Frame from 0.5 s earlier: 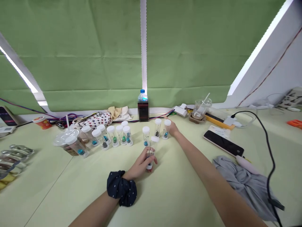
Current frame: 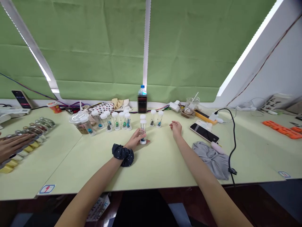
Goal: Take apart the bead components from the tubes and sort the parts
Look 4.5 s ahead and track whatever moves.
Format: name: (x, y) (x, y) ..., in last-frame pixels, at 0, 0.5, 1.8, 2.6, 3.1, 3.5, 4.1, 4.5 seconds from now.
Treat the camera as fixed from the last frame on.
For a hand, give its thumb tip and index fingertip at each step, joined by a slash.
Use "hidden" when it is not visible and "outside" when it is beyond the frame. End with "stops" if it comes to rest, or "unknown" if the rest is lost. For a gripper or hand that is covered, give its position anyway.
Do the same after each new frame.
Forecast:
clear plastic tube with white end: (143, 131) (142, 134) (147, 137) (150, 143) (152, 143) (150, 147) (151, 139) (150, 140)
white tube cap: (143, 122) (137, 126) hidden hidden hidden hidden hidden hidden
left hand: (146, 134)/(145, 133) (146, 138)/(145, 133) (148, 137)/(147, 133) (154, 144)/(151, 148) (154, 144)/(154, 149) (152, 145)/(155, 154) (151, 139)/(149, 146) (148, 136)/(150, 140)
right hand: (172, 124)/(172, 122) (161, 129)/(160, 131) (156, 130)/(155, 135) (157, 133)/(159, 139) (158, 133)/(160, 139) (159, 133)/(160, 140) (160, 132)/(160, 136) (158, 128)/(159, 133)

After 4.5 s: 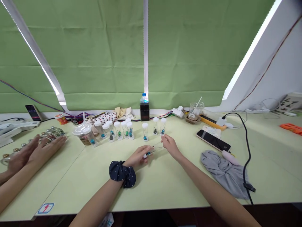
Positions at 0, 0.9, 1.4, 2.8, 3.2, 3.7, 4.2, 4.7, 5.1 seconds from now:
clear plastic tube with white end: (154, 150) (154, 150) (147, 150) (147, 146) (141, 143) (127, 138) (138, 144) (142, 143) (139, 146)
clear plastic tube with white end: (163, 127) (163, 127) (163, 127) (163, 127) (163, 127) (163, 127) (163, 127) (162, 127) (168, 132)
white tube cap: hidden hidden (165, 136) (176, 138) stops
white tube cap: (164, 120) (164, 120) (164, 120) (164, 120) (164, 120) (164, 120) (164, 120) (163, 121) (175, 128)
blue bead component with metal pin: hidden hidden hidden (149, 146) (148, 145) (159, 143) (156, 147) stops
left hand: (151, 147)/(154, 151) (156, 154)/(152, 150) (146, 145)/(150, 155) (145, 143)/(141, 146) (138, 138)/(134, 142) (131, 138)/(131, 140) (134, 147)/(136, 142) (139, 149)/(139, 144) (137, 146)/(137, 144)
right hand: (162, 137)/(163, 143) (162, 140)/(163, 144) (164, 136)/(164, 139) (158, 153)/(153, 146) (159, 148)/(158, 147) (161, 147)/(162, 144) (159, 148)/(159, 144) (164, 128)/(163, 120) (172, 127)/(173, 124)

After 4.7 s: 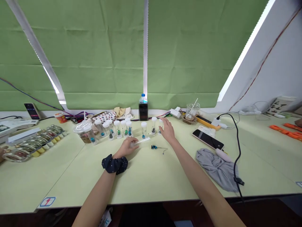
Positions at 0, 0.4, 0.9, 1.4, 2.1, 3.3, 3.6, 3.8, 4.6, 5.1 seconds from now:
clear plastic tube with white end: (141, 141) (138, 144) (130, 138) (134, 136) hidden hidden hidden hidden (153, 125) (153, 125)
clear plastic tube with white end: (160, 126) (166, 131) (165, 133) (163, 135) (150, 141) (144, 140) (144, 138) (140, 139) (141, 141) (142, 140)
white tube cap: (161, 120) (173, 127) (173, 131) (172, 132) hidden (154, 136) (156, 136) (158, 134) hidden hidden
left hand: (138, 146)/(138, 142) (136, 144)/(136, 142) (135, 140)/(133, 140) (138, 140)/(131, 136) (147, 144)/(146, 141) (137, 139)/(139, 144) (141, 139)/(140, 138) (135, 135)/(135, 141) (136, 136)/(136, 144) (135, 136)/(137, 142)
right hand: (161, 127)/(161, 119) (169, 126)/(171, 123) (171, 127)/(174, 131) (169, 129)/(172, 131) (158, 132)/(160, 139) (153, 138)/(151, 137) (156, 135)/(154, 135) (157, 136)/(155, 133) (151, 147)/(145, 144) (155, 142)/(151, 142)

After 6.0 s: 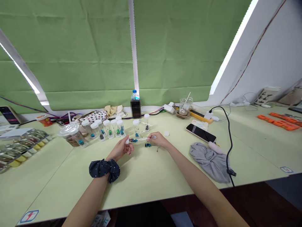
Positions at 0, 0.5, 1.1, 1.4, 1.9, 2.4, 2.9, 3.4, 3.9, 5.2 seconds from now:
clear plastic tube with white end: (136, 141) (131, 137) (123, 133) (132, 133) (139, 131) (145, 131) stops
clear plastic tube with white end: (136, 129) (136, 129) (136, 129) (136, 129) (136, 128) (143, 136) (144, 137) (138, 140) (139, 135) (134, 135)
white tube cap: (154, 137) hidden hidden hidden hidden (158, 128) stops
white tube cap: (136, 122) (136, 122) (136, 122) (136, 122) (135, 123) (143, 127) (152, 132) (148, 133) (151, 134) hidden
blue bead component with metal pin: (134, 141) (138, 137) (142, 144) stops
blue bead component with metal pin: hidden hidden hidden hidden hidden hidden hidden (132, 144) (134, 136) (132, 135)
left hand: (128, 136)/(132, 141) (124, 134)/(126, 136) (125, 136)/(124, 131) (131, 138)/(130, 132) (140, 135)/(135, 129) (142, 140)/(142, 132) (143, 141)/(138, 139) (136, 136)/(136, 145) (137, 137)/(137, 133) (132, 129)/(131, 134)
right hand: (147, 140)/(148, 141) (150, 139)/(150, 140) (154, 134)/(156, 139) (158, 130)/(157, 132) (158, 132)/(161, 133) (149, 131)/(150, 135) (151, 129)/(151, 135) (148, 135)/(146, 133) (150, 132)/(150, 132) (146, 140)/(143, 138)

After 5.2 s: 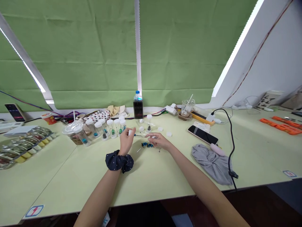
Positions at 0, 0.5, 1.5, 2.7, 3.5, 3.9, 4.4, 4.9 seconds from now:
clear plastic tube with white end: (137, 135) (141, 137) (142, 133) (136, 131) (132, 123) stops
clear plastic tube with white end: (149, 123) (149, 123) (149, 123) (149, 123) (145, 123) (151, 136) (148, 138) (155, 139)
white tube cap: (149, 116) (149, 116) (149, 116) (149, 116) (156, 127) (160, 134) (156, 136) (162, 136)
blue bead component with metal pin: (135, 135) (137, 135) (140, 134) (147, 141) stops
left hand: (135, 129)/(134, 133) (140, 132)/(137, 133) (140, 133)/(140, 130) (139, 136)/(140, 130) (151, 124)/(150, 121) (151, 138)/(152, 132) (148, 140)/(148, 139) (157, 142)/(151, 144)
right hand: (148, 140)/(145, 138) (152, 140)/(148, 138) (154, 138)/(148, 135) (156, 148)/(151, 149) (164, 130)/(161, 129) (158, 127)/(160, 133) (154, 129)/(158, 135) (159, 130)/(161, 136)

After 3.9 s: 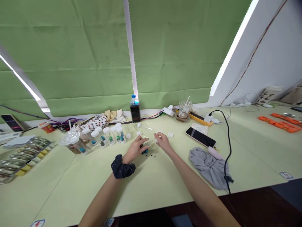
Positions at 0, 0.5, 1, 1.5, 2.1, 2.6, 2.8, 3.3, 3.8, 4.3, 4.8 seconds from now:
clear plastic tube with white end: (148, 144) (145, 146) (152, 147) (151, 146) (140, 139) (138, 140) (141, 143) (142, 144) (143, 143) (137, 142) (122, 137)
white tube cap: (157, 141) (153, 143) (158, 143) (158, 141) (157, 137) (163, 135) stops
dark bead component with metal pin: hidden hidden hidden hidden (136, 146) (135, 145) (135, 145) (139, 145) (141, 143) (141, 144) (142, 146)
left hand: (148, 146)/(149, 139) (145, 148)/(145, 146) (154, 149)/(148, 151) (151, 146)/(147, 156) (137, 139)/(141, 145) (137, 139)/(137, 142) (137, 138)/(137, 143) (140, 140)/(138, 143) (138, 139)/(137, 144) (138, 139)/(135, 143) (124, 135)/(123, 139)
right hand: (154, 134)/(157, 139) (151, 137)/(155, 141) (156, 137)/(158, 143) (157, 137)/(160, 141) (154, 137)/(155, 137) (154, 141)/(154, 137) (151, 144)/(149, 140) (149, 146)/(146, 144) (151, 147)/(149, 144) (150, 146)/(149, 143) (152, 145)/(152, 144)

